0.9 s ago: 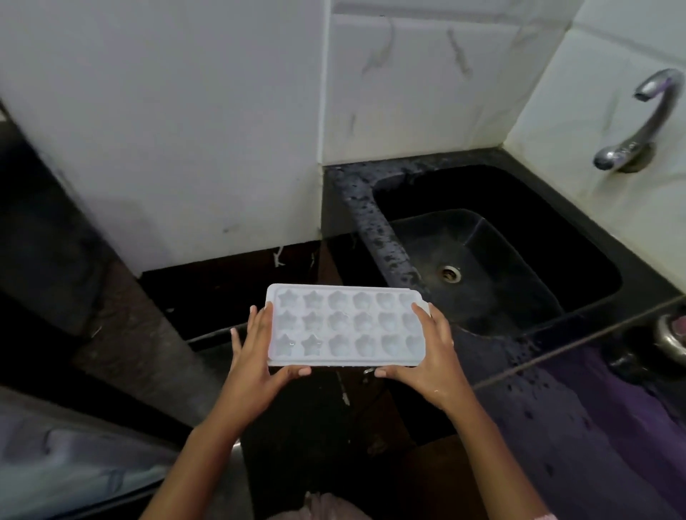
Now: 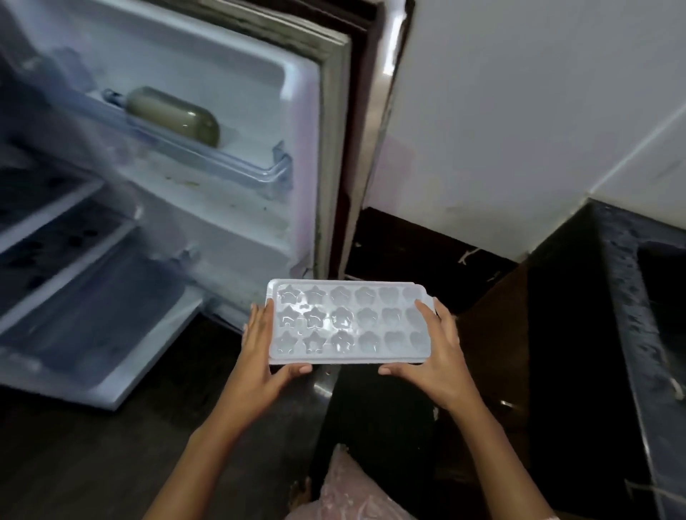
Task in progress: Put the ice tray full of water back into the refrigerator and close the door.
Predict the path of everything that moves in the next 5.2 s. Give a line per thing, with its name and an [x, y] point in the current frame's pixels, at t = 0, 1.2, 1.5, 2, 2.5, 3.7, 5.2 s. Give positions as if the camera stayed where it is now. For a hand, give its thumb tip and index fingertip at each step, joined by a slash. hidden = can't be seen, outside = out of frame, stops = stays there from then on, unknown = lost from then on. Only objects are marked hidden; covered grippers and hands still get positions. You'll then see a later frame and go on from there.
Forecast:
white ice cube tray: [349, 321] [75, 257] outside outside outside outside outside
left hand: [315, 365]/[274, 295] [49, 302]/outside outside outside outside outside [80, 202]/[16, 184]
right hand: [376, 368]/[413, 296] [136, 278]/[138, 201] [56, 235]/[51, 158] outside outside outside [75, 144]/[72, 112]

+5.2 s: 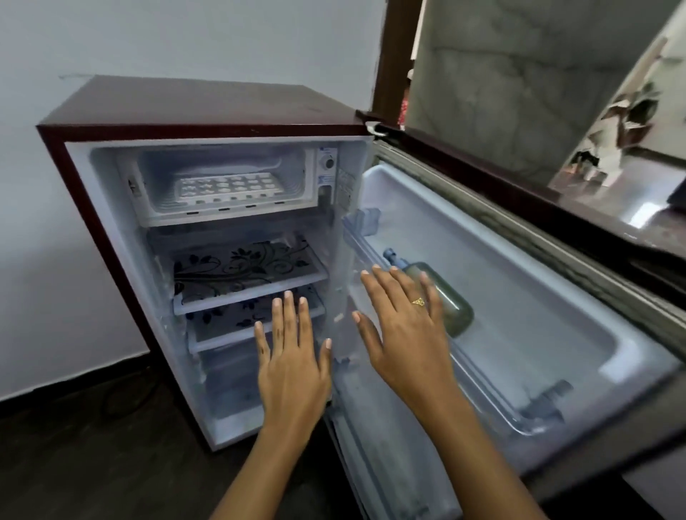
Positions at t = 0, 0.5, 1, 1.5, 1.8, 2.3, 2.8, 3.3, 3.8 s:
maroon refrigerator door: [472, 338] [472, 338] [523, 382] [469, 410] [406, 431] [245, 376] [206, 318] [204, 275] [211, 259]
left hand: [327, 337]/[298, 302] [500, 400]/[465, 338] [520, 424]/[501, 365] [451, 435]/[413, 360] [333, 404]/[328, 358] [157, 395]/[150, 338] [122, 344]/[58, 304] [108, 278]/[62, 241] [117, 259]/[83, 224]
right hand: [360, 309]/[368, 278] [652, 350]/[669, 295] [675, 396]/outside [639, 476]/outside [503, 487]/[563, 436] [294, 419]/[295, 358] [149, 356]/[139, 291] [131, 284]/[97, 234] [134, 261]/[100, 215]

